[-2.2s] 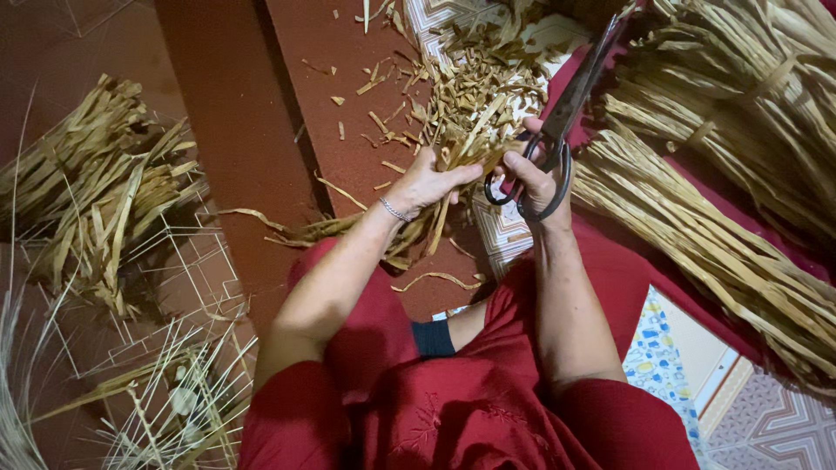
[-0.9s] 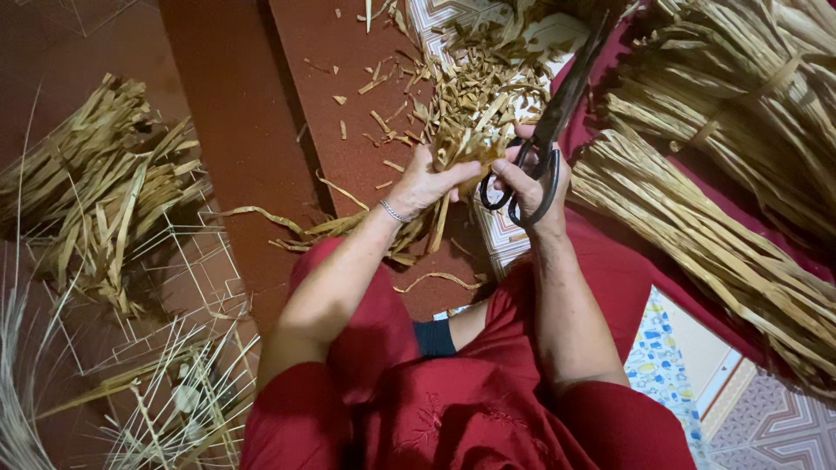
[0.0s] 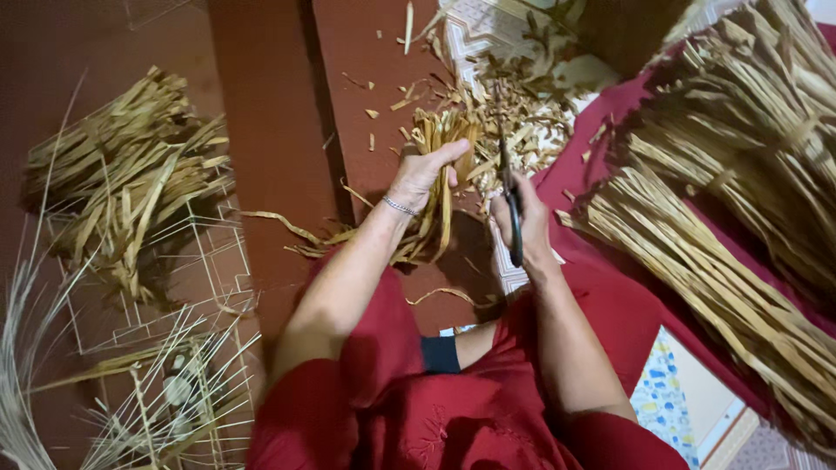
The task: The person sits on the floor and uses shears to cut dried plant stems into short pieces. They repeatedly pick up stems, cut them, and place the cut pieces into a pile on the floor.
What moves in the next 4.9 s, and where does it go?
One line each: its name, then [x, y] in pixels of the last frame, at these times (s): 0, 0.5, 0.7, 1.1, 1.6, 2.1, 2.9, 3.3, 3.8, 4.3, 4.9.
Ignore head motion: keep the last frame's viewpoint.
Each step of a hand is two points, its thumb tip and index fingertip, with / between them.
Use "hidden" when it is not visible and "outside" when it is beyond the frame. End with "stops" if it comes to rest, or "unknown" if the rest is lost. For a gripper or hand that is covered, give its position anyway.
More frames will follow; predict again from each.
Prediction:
black-handled shears: [508, 180] [485, 183] [485, 182] [484, 185] [488, 182] [520, 175] [582, 154] [531, 171] [519, 184] [516, 183] [500, 185]
left hand: [463, 147]/[468, 147] [457, 146]/[463, 146] [458, 146]/[465, 144] [458, 143]/[462, 142] [465, 146]/[467, 142] [470, 153]/[470, 142] [492, 146]/[485, 142] [475, 145]/[469, 137] [472, 153]/[468, 156] [478, 161]/[478, 156] [478, 151]/[478, 152]
right hand: [492, 197]/[507, 172] [470, 209]/[492, 172] [472, 208]/[492, 182] [472, 206]/[489, 191] [478, 203]/[492, 179] [513, 189]/[507, 194] [576, 160]/[559, 174] [532, 181]/[520, 189] [509, 196]/[519, 177] [507, 197]/[518, 176] [501, 202]/[500, 188]

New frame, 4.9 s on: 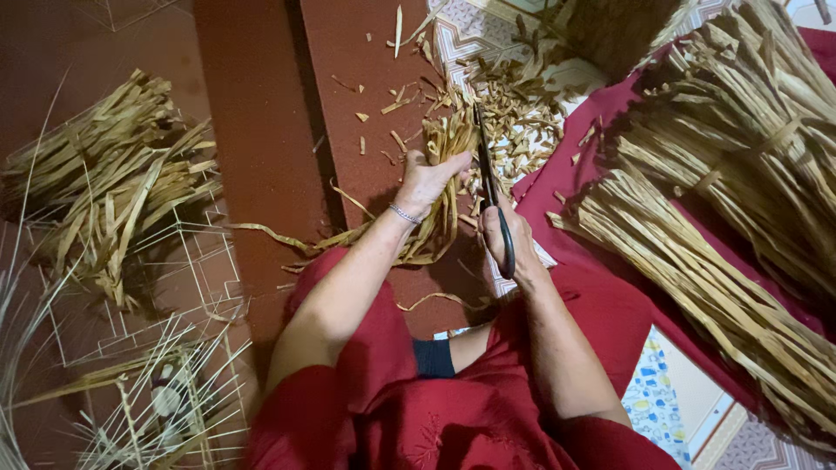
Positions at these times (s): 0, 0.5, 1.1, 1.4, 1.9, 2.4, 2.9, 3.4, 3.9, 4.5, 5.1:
black-handled shears: [489, 189] [490, 190] [552, 160] [537, 162] [534, 163] [511, 170] [456, 224] [499, 215] [490, 228] [503, 217] [503, 217]
bunch of dried plant stems: [426, 202] [428, 200] [390, 192] [379, 204] [408, 169] [326, 172] [333, 175] [350, 221] [388, 211] [405, 199] [425, 209]
left hand: [467, 156]/[467, 157] [468, 156]/[468, 158] [433, 149]/[426, 142] [442, 158]/[444, 150] [435, 124]/[421, 111] [343, 115]/[346, 107] [353, 142]/[357, 131] [367, 219]/[376, 194] [419, 185]/[421, 158] [431, 178]/[433, 160] [458, 194]/[462, 176]
right hand: [490, 206]/[489, 193] [485, 205]/[489, 202] [544, 170]/[531, 181] [521, 168]/[530, 185] [516, 173]/[532, 179] [500, 189]/[522, 176] [495, 241]/[440, 223] [503, 245]/[487, 203] [470, 267]/[503, 220] [498, 267]/[507, 207] [488, 254]/[504, 203]

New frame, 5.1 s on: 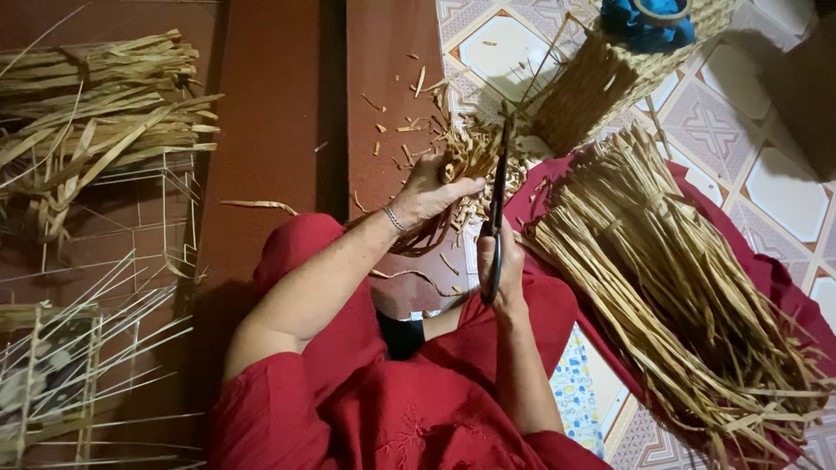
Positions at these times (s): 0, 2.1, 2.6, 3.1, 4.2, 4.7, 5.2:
black-handled shears: [498, 211] hidden hidden [478, 243] [478, 243] [478, 243] [463, 250]
bunch of dried plant stems: [444, 193] [421, 111] [447, 111] [390, 90] [435, 219] [407, 188] [397, 174]
right hand: [486, 235]/[493, 206] [428, 215]/[412, 146] [409, 211]/[400, 157] [531, 169]/[535, 171] [467, 204]/[465, 194] [588, 198]/[574, 173] [461, 270]/[470, 253]

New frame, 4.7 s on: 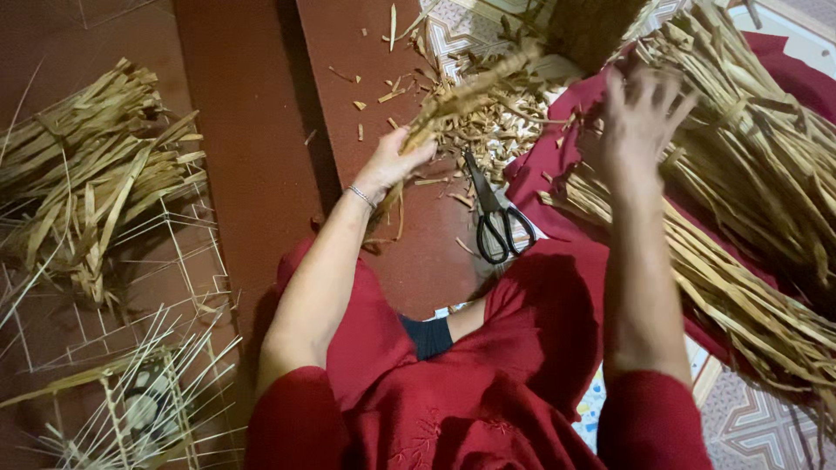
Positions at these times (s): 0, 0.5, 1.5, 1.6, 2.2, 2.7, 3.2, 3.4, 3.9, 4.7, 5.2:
black-handled shears: [491, 209] [484, 208] [482, 156] [482, 155] [509, 148] [527, 156] [516, 155] [519, 161] [534, 169] [551, 172] [526, 168]
bunch of dried plant stems: [409, 150] [392, 138] [382, 137] [383, 136] [386, 141] [394, 143] [401, 143] [409, 145] [420, 140] [411, 147] [402, 144]
left hand: [434, 150]/[427, 144] [410, 126]/[412, 136] [400, 127]/[408, 136] [400, 128]/[408, 137] [404, 135]/[406, 145] [408, 142]/[405, 155] [414, 145]/[404, 161] [417, 146]/[406, 163] [428, 146]/[430, 158] [423, 149]/[419, 162] [411, 143]/[404, 162]
right hand: [637, 111]/[614, 81] [496, 219]/[504, 199] [479, 181]/[488, 160] [476, 177]/[488, 157] [499, 173]/[488, 164] [500, 182]/[515, 140] [498, 179]/[502, 152] [498, 180]/[504, 154] [501, 174]/[498, 184] [513, 176]/[514, 159] [505, 191]/[517, 160]

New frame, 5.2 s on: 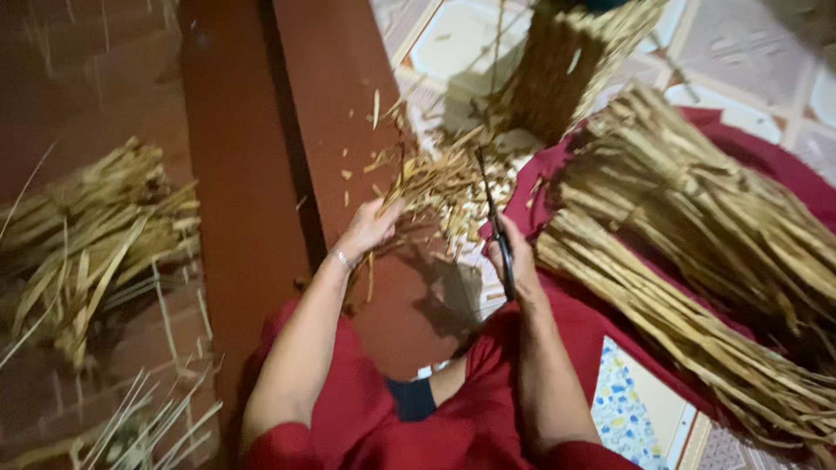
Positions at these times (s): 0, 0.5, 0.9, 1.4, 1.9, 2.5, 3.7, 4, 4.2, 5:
black-handled shears: [495, 225] [491, 217] [496, 219] [463, 228] [450, 233] [457, 232] [444, 231] [442, 236] [439, 233] [432, 233]
bunch of dried plant stems: [393, 205] [389, 222] [388, 221] [387, 231] [383, 222] [383, 221] [348, 202] [361, 217] [364, 219] [356, 207]
left hand: [401, 204]/[396, 221] [408, 219]/[410, 218] [405, 218]/[405, 218] [417, 222]/[413, 214] [405, 215]/[397, 194] [407, 211]/[399, 194] [341, 176]/[344, 211] [365, 189]/[358, 219] [368, 193]/[374, 219] [371, 195]/[359, 213]
right hand: [489, 243]/[498, 215] [485, 235]/[491, 213] [483, 236]/[492, 219] [452, 244]/[466, 223] [441, 261]/[461, 227] [451, 248]/[455, 239] [442, 255]/[435, 238] [441, 254]/[437, 232] [442, 249]/[438, 248] [438, 255]/[423, 245]

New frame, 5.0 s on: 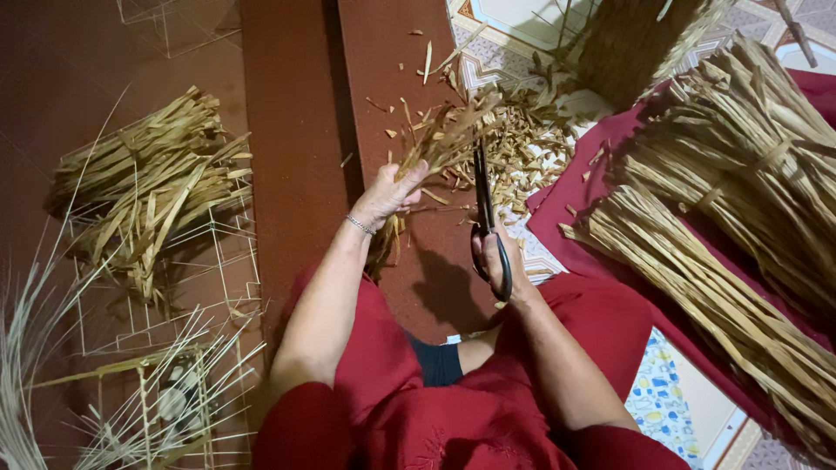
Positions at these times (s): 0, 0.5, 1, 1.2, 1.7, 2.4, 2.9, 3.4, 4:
black-handled shears: [485, 211] [503, 211] [495, 208] [494, 209] [510, 210] [490, 217] [497, 211] [491, 215] [511, 204]
bunch of dried plant stems: [408, 179] [407, 177] [409, 179] [409, 180] [405, 178] [424, 195] stops
left hand: [424, 167]/[411, 185] [422, 162]/[410, 184] [431, 173]/[422, 188] [432, 176]/[427, 188] [427, 172]/[418, 185] [451, 196]/[444, 199] [453, 196]/[451, 195] [439, 185]/[434, 193] [446, 191]/[434, 205]
right hand: [489, 235]/[474, 224] [498, 226]/[488, 219] [490, 229]/[490, 209] [490, 229]/[489, 209] [499, 229]/[499, 215] [477, 238]/[495, 204] [485, 230]/[493, 216] [485, 237]/[485, 215] [511, 221]/[497, 218]

